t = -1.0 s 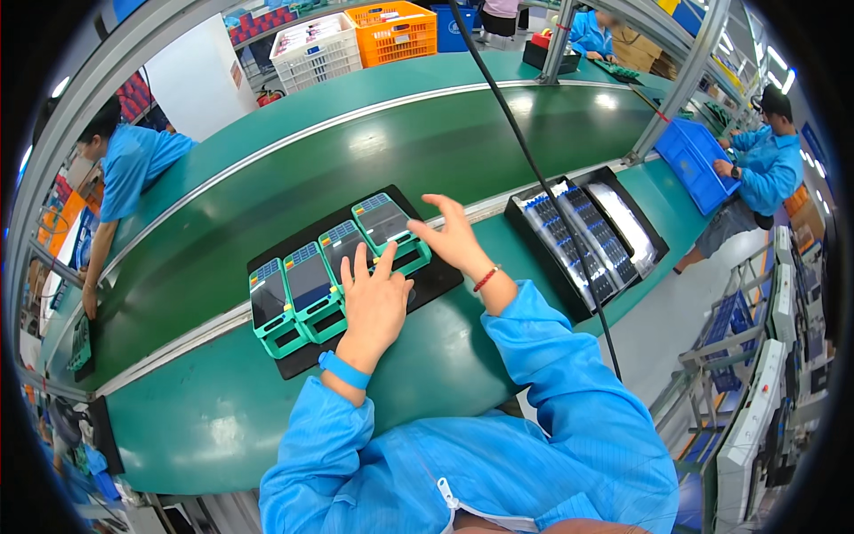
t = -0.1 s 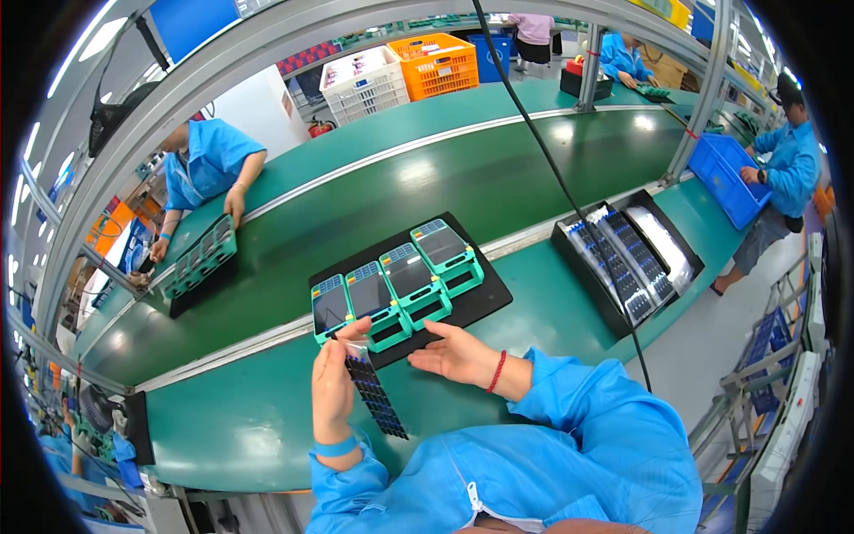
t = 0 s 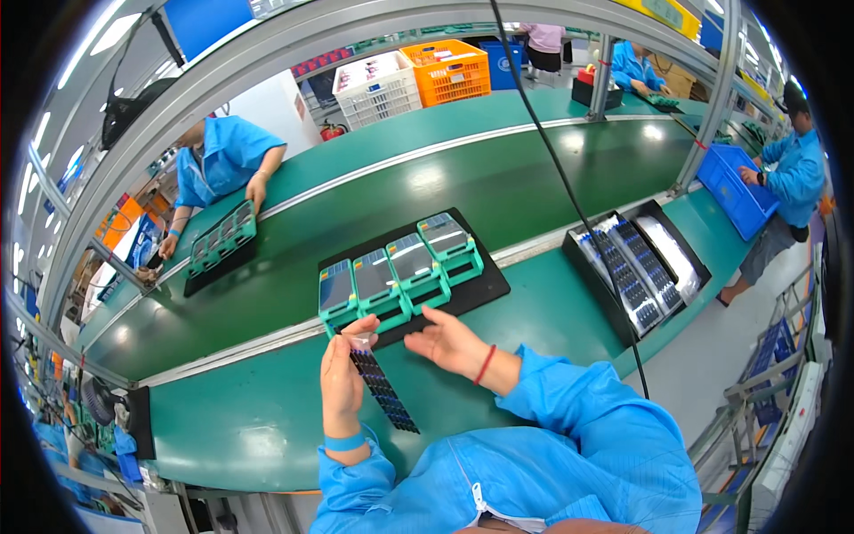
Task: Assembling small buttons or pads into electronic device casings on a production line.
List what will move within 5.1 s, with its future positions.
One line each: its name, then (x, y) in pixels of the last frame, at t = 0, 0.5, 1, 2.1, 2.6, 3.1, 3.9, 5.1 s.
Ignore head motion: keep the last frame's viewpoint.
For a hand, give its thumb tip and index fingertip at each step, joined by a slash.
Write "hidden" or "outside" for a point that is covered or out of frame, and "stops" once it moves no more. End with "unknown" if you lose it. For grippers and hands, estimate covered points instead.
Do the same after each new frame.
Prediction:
black tray of green device casings: (406, 276) (381, 211) stops
clear strip of small black pads: (383, 387) (391, 369) (412, 379) (409, 378) (401, 383) (391, 391) (390, 390) (385, 394)
left hand: (339, 335)/(365, 322) (346, 323)/(365, 323) (383, 330)/(391, 334) (387, 338)/(389, 329) (382, 335)/(385, 333) (380, 338)/(383, 332) (376, 339)/(381, 340) (366, 343)/(377, 349)
right hand: (425, 302)/(422, 326) (383, 240)/(381, 256) (400, 331)/(394, 321) (395, 333)/(396, 329) (393, 334)/(395, 332) (390, 340)/(392, 338) (388, 334)/(398, 338) (376, 340)/(386, 348)

